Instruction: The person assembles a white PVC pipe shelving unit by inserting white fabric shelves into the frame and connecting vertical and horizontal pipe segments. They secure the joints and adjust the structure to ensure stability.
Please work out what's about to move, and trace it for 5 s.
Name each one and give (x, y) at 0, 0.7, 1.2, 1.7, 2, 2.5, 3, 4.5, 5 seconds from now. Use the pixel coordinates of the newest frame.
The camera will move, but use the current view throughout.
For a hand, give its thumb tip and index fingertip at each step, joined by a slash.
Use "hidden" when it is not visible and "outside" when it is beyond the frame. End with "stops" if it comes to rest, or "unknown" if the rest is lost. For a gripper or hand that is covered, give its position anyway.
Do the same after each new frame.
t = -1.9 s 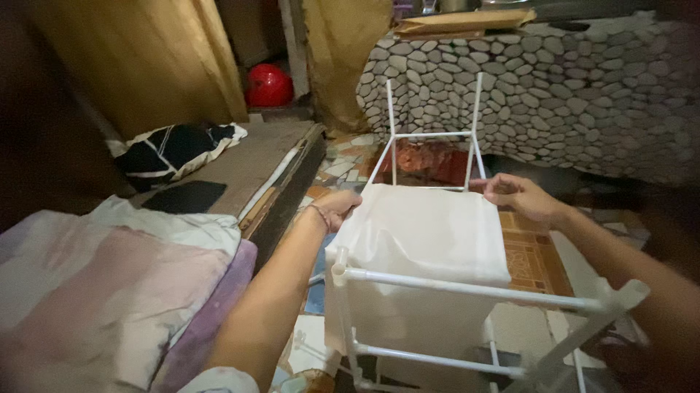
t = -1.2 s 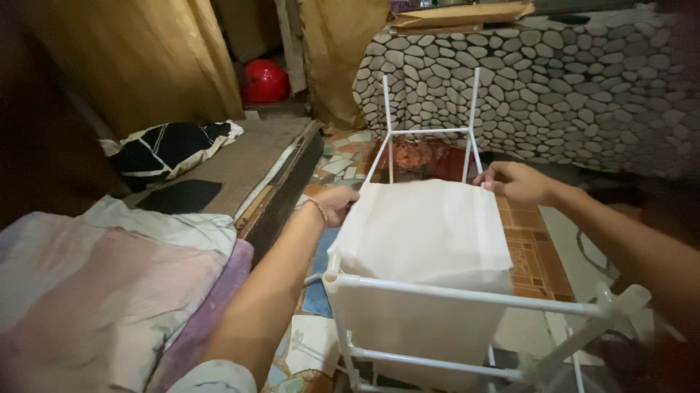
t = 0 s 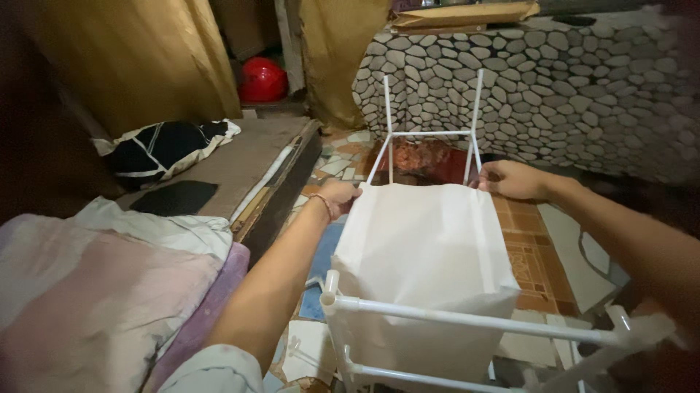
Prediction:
white PVC pipe shelf frame: (443, 314) (444, 321) (443, 309) (437, 294) (446, 277) stops
white fabric shelf sheet: (422, 249) (421, 249) (434, 262) (422, 253) (430, 244) (432, 239) (435, 239) (422, 234) (429, 227)
left hand: (360, 190)/(360, 192) (363, 186)/(367, 190) (351, 218)/(360, 203) (337, 222)/(347, 238) (342, 230)/(345, 230) (350, 215)/(355, 223) (354, 212)/(356, 219) (355, 227)/(353, 236) (353, 230)/(338, 247)
right hand: (477, 187)/(481, 189) (463, 182)/(470, 175) (343, 241)/(353, 241) (342, 216)/(349, 220) (345, 212)/(350, 218) (348, 205)/(354, 212) (351, 200)/(352, 206) (386, 159)/(388, 158) (384, 160)/(385, 159)

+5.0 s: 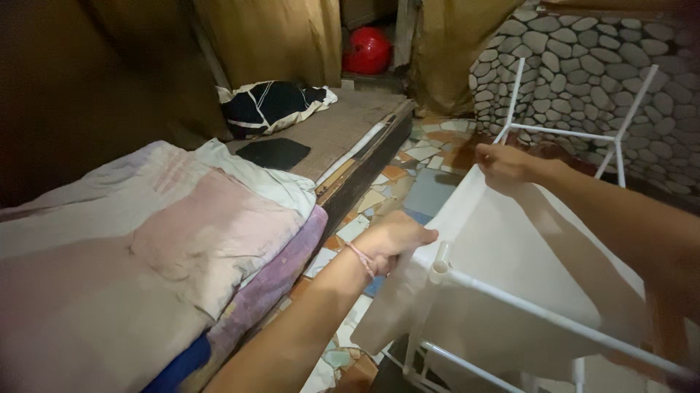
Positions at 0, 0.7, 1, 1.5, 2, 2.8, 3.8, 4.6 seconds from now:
white PVC pipe shelf frame: (530, 310) (530, 311) (531, 309) (525, 307) (519, 319) (515, 295) (501, 288) (507, 298)
white fabric shelf sheet: (520, 251) (519, 253) (520, 252) (508, 244) (504, 257) (497, 247) (498, 236) (513, 226)
left hand: (437, 231)/(416, 245) (432, 245)/(427, 254) (434, 240)/(431, 250) (440, 221)/(439, 233) (434, 229)/(430, 236) (424, 227)/(423, 234) (472, 195)/(467, 188) (573, 340)/(587, 335)
right hand: (482, 167)/(483, 166) (480, 164)/(479, 162) (480, 165)/(478, 162) (481, 159)/(475, 158) (536, 175)/(534, 173) (593, 214)/(591, 213) (606, 194)/(610, 195) (605, 194)/(609, 194)

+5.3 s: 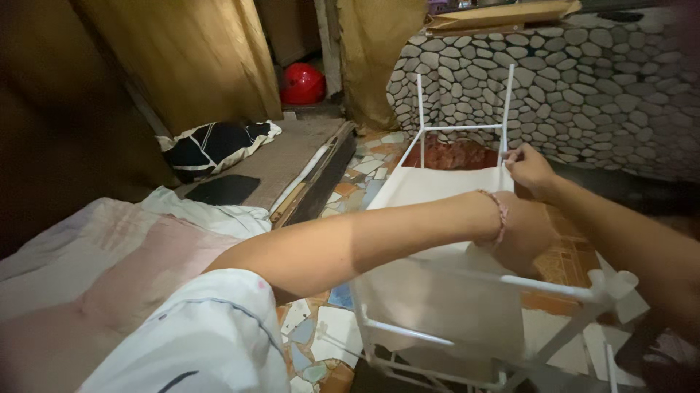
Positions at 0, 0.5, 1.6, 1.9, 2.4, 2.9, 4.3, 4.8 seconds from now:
white PVC pipe shelf frame: (454, 272) (458, 273) (452, 259) (450, 256) (449, 255) (443, 258) (436, 256) (441, 233)
white fabric shelf sheet: (440, 191) (447, 239) (453, 253) (451, 248) (452, 252) (441, 251) (429, 250) (434, 217)
left hand: (535, 280)/(513, 257) (533, 258)/(544, 247) (401, 187)/(402, 183) (400, 183)/(405, 186) (404, 183)/(406, 187) (396, 186)/(394, 185) (496, 223)/(479, 232) (465, 146)/(458, 179)
right hand: (508, 163)/(511, 161) (509, 167)/(516, 167) (515, 177)/(518, 178) (510, 173)/(511, 175) (507, 179)/(512, 185) (498, 181)/(502, 185) (491, 184)/(489, 192) (491, 183)/(495, 195)

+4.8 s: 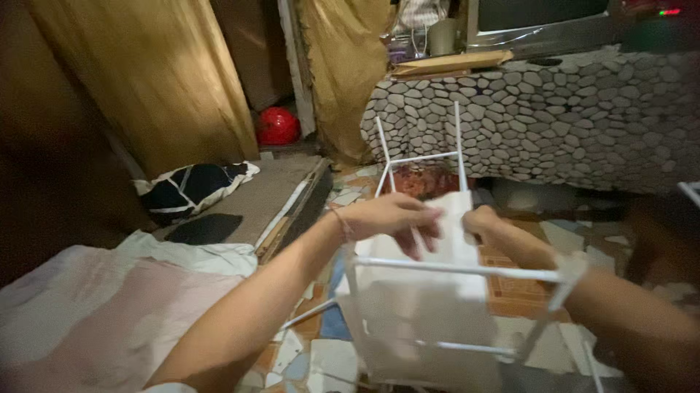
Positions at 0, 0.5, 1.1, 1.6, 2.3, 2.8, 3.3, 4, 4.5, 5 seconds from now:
white PVC pipe shelf frame: (429, 267) (445, 276) (547, 114) outside outside outside outside outside outside outside
white fabric shelf sheet: (421, 253) (433, 212) (510, 112) (600, 38) outside outside outside outside outside outside
left hand: (441, 212)/(438, 235) (469, 282)/(458, 277) (593, 34)/(565, 46) unknown
right hand: (470, 220)/(474, 231) (480, 201)/(470, 199) (584, 93)/(564, 98) outside/(692, 6) outside outside outside outside outside outside

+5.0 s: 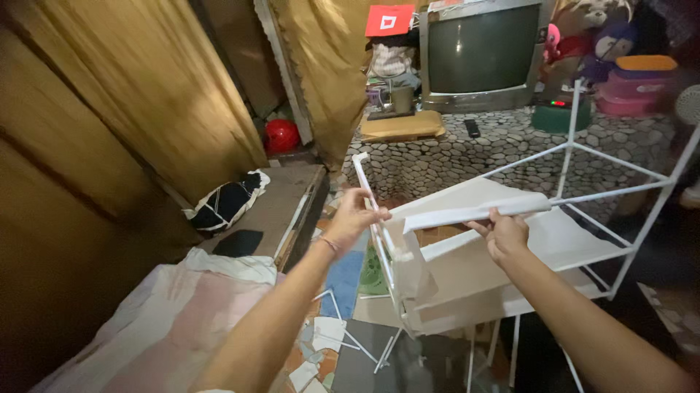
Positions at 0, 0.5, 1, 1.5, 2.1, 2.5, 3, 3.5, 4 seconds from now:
white PVC pipe shelf frame: (520, 240) (519, 242) (516, 246) (512, 243) (506, 245) (503, 255) (505, 253) (519, 251) (524, 261)
white fabric shelf sheet: (462, 207) (459, 201) (463, 207) (454, 208) (448, 207) (451, 208) (449, 206) (446, 209) (445, 219)
left hand: (381, 213)/(373, 200) (391, 213)/(387, 213) (396, 224)/(393, 208) (395, 226)/(389, 221) (395, 223)/(390, 216) (394, 224)/(389, 214) (391, 224)/(389, 220) (382, 227)/(382, 220) (378, 235)/(374, 228)
right hand: (493, 208)/(492, 203) (482, 203)/(487, 196) (487, 217)/(485, 220) (500, 211)/(502, 207) (496, 222)/(497, 202) (507, 232)/(506, 209) (507, 232)/(511, 209) (529, 242)/(511, 213) (601, 214)/(604, 206)

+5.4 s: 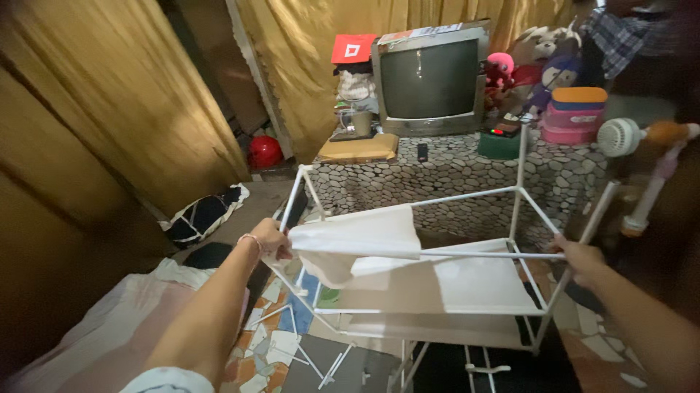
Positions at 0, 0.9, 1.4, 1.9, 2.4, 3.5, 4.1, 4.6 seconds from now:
white PVC pipe shelf frame: (427, 278) (431, 279) (447, 281) (446, 286) (446, 290) (445, 287) stops
white fabric shelf sheet: (355, 235) (363, 235) (361, 232) (359, 237) (389, 243) (435, 238) stops
left hand: (290, 244)/(287, 242) (319, 212)/(296, 206) (409, 263)/(405, 260) (409, 265)/(417, 267) (487, 274)/(485, 273) (496, 274)/(498, 273) (491, 258)/(480, 246) (332, 230)/(315, 237)
right hand: (555, 231)/(550, 245) (574, 234)/(568, 247) (582, 238)/(575, 250) (583, 244)/(575, 258) (582, 246)/(574, 259) (585, 248)/(578, 261) (583, 250)/(577, 264) (588, 250)/(580, 264)

